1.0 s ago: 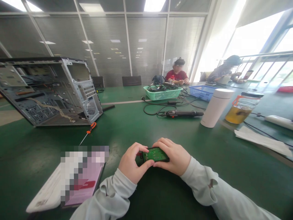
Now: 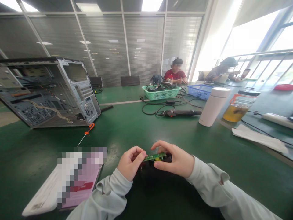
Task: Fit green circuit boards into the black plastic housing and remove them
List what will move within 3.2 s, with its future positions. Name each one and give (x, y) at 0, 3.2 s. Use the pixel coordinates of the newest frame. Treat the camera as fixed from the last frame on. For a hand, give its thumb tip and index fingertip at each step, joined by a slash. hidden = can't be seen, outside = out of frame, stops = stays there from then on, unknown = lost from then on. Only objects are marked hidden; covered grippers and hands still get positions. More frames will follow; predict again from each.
green circuit board: (154, 158) (141, 146)
black plastic housing: (157, 167) (278, 159)
left hand: (146, 151)/(145, 157) (137, 143)/(139, 144)

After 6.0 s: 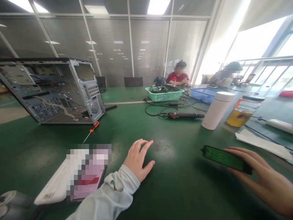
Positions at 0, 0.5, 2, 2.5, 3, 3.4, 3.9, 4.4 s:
green circuit board: (223, 158) (150, 141) (155, 148) (158, 150) (154, 157) (155, 159) (135, 141) (135, 142)
black plastic housing: (225, 162) (152, 146) (156, 151) (160, 155) (161, 169) (161, 170) (161, 156) (163, 141)
left hand: (151, 161)/(153, 142) (147, 151)/(145, 140) (149, 151)/(147, 148) (153, 152)/(147, 156) (148, 151)/(152, 154) (153, 155)/(152, 166) (131, 140)/(140, 141) (131, 141)/(141, 141)
right hand: (234, 166)/(228, 152) (158, 145)/(156, 134) (156, 154)/(159, 143) (158, 154)/(159, 147) (158, 155)/(157, 153) (158, 156)/(155, 151) (158, 144)/(162, 147) (167, 139)/(156, 147)

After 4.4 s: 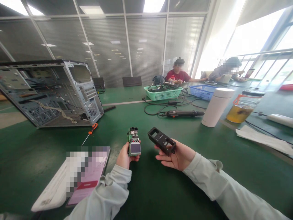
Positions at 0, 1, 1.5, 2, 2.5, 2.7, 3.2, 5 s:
green circuit board: (134, 142) (135, 143) (135, 144) (144, 146) (154, 161) (155, 161) (155, 159) hidden
black plastic housing: (162, 141) (200, 150) (222, 156) (283, 173) stops
left hand: (129, 142)/(140, 141) (130, 141)/(140, 143) (130, 142)/(142, 143) (137, 143)/(143, 144) (156, 166)/(153, 154) (158, 167)/(153, 152) (158, 166)/(154, 151) (148, 162)/(145, 145)
right hand: (166, 139)/(155, 147) (200, 155)/(202, 145) unknown

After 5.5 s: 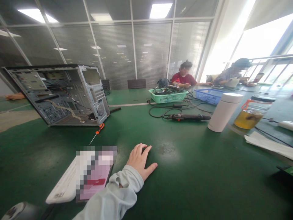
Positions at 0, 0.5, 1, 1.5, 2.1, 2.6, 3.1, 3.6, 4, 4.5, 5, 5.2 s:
green circuit board: hidden hidden (227, 155) (154, 142) (152, 152) (158, 150) (164, 148) (162, 150) (161, 152) (162, 155) (158, 160) (161, 160)
black plastic housing: (258, 168) (239, 163) (228, 159) (155, 145) (160, 152) (162, 148) (164, 153) (161, 153) (160, 155) (161, 160) (163, 172) (163, 175)
left hand: (154, 164)/(151, 147) (154, 164)/(150, 148) (154, 163)/(151, 147) (146, 148)/(145, 136) (148, 147)/(148, 157) (156, 158)/(151, 147) (154, 166)/(155, 152) (154, 156)/(152, 150) (155, 156)/(152, 153) (155, 154)/(153, 154) (152, 152)/(156, 158) (159, 158)/(158, 166)

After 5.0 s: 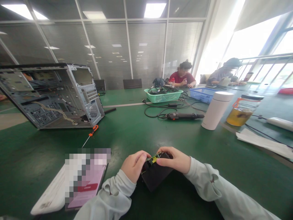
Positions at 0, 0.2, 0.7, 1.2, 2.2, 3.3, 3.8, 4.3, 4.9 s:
green circuit board: (152, 161) (155, 161) (134, 145) (134, 146) (135, 146) (138, 146) (141, 148) (148, 150) (152, 159)
black plastic housing: (157, 174) (157, 177) (162, 160) (163, 146) (157, 149) hidden (273, 173) stops
left hand: (146, 154)/(151, 159) (153, 159)/(152, 168) (130, 143)/(140, 146) (130, 143)/(141, 145) (130, 143)/(140, 145) (132, 142)/(143, 145) (136, 145)/(146, 146) (145, 148)/(144, 143) (154, 162)/(154, 150)
right hand: (154, 162)/(157, 161) (154, 164)/(156, 163) (159, 149)/(163, 159) (165, 140)/(159, 152) (160, 159)/(163, 150) unknown

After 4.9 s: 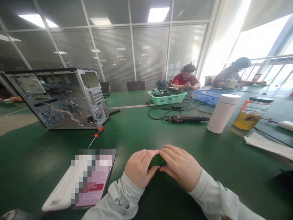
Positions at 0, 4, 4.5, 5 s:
green circuit board: (157, 161) hidden hidden (220, 159)
black plastic housing: (285, 180) hidden hidden (222, 164)
left hand: (159, 164)/(159, 152) (151, 159)/(154, 153) stops

